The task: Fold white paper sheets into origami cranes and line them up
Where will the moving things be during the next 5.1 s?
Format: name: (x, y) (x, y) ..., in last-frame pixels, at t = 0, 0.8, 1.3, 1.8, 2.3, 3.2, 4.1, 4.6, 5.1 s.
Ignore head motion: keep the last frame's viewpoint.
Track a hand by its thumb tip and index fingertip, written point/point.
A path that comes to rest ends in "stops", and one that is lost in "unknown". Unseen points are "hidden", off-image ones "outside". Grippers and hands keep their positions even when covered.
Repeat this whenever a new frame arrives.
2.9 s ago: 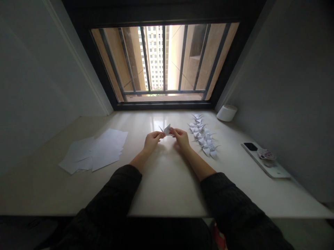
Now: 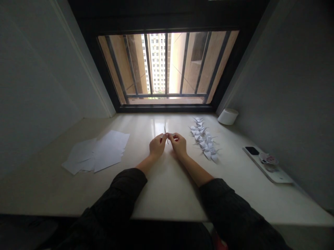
left hand: (167, 135)/(167, 141) (165, 131)/(168, 142) (163, 131)/(164, 142) (164, 132)/(164, 143) (166, 133)/(165, 142) (161, 131)/(162, 139) (170, 138)/(165, 131) (172, 139)/(171, 133) (170, 139)/(171, 134)
right hand: (169, 134)/(169, 138) (171, 133)/(170, 141) (173, 131)/(170, 139) (171, 132)/(169, 138) (171, 133)/(170, 141) (170, 136)/(169, 128) (171, 136)/(169, 133) stops

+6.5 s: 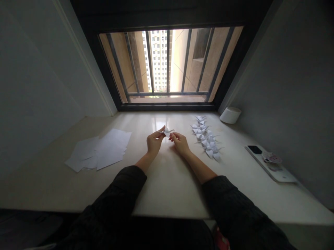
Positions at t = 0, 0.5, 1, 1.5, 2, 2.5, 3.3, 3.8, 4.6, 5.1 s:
white origami crane: (168, 133) (167, 134) (167, 134) (168, 134) (167, 133) (167, 134) (165, 133) (168, 135) (201, 117) (198, 119)
left hand: (167, 133)/(165, 127) (165, 134)/(165, 129) (166, 134)/(164, 129) (167, 136)/(166, 129) (166, 136)/(165, 129) (165, 137)/(166, 129) (165, 133)/(163, 127) (167, 134)/(166, 129) (170, 139)/(168, 131) (170, 139)/(169, 133)
right hand: (171, 134)/(168, 138) (168, 134)/(167, 140) (167, 135)/(166, 139) (165, 138)/(166, 140) (165, 138)/(165, 142) (165, 139)/(168, 142) (173, 134)/(173, 131) (174, 132)/(174, 133) (207, 114)/(208, 116) (200, 119)/(200, 119)

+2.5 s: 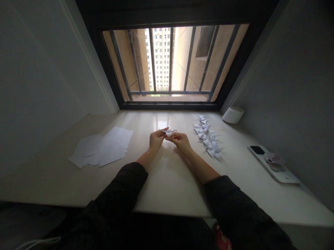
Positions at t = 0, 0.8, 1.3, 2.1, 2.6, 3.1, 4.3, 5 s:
white origami crane: (169, 133) (167, 131) (170, 133) (203, 116) (200, 118) stops
white square paper sheet: (115, 145) (115, 145) (115, 145) (115, 145) (115, 145) (115, 145) (114, 144) (163, 136)
left hand: (167, 136)/(168, 128) (167, 132)/(165, 125) (169, 133)/(168, 128) (172, 137)/(170, 130) (172, 138)/(171, 132) (172, 137)/(171, 132) (124, 154)/(109, 146) (167, 130)/(164, 130)
right hand: (167, 138)/(169, 141) (175, 132)/(175, 129) (176, 131)/(176, 131) (210, 114)/(210, 115) (202, 119)/(202, 118) unknown

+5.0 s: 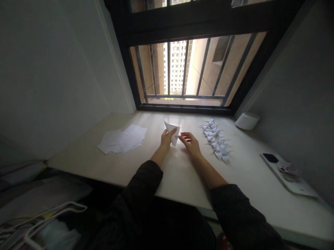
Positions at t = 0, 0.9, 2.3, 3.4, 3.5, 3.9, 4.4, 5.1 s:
white square paper sheet: (173, 133) (181, 134) (181, 135) (181, 135) (181, 135) (181, 135) (181, 138) (185, 136)
left hand: (177, 128)/(175, 128) (180, 131)/(177, 128) (179, 131)/(177, 132) (180, 131)/(179, 129) (180, 132)/(179, 129) (180, 132)/(179, 129) (180, 134)/(179, 134) (180, 132)/(181, 133)
right hand: (180, 137)/(180, 135) (186, 134)/(186, 136) (186, 135)/(187, 133) (186, 134)/(186, 131) (186, 135)/(185, 131) (185, 135)/(185, 131) (185, 136)/(184, 132) (183, 134)/(182, 136)

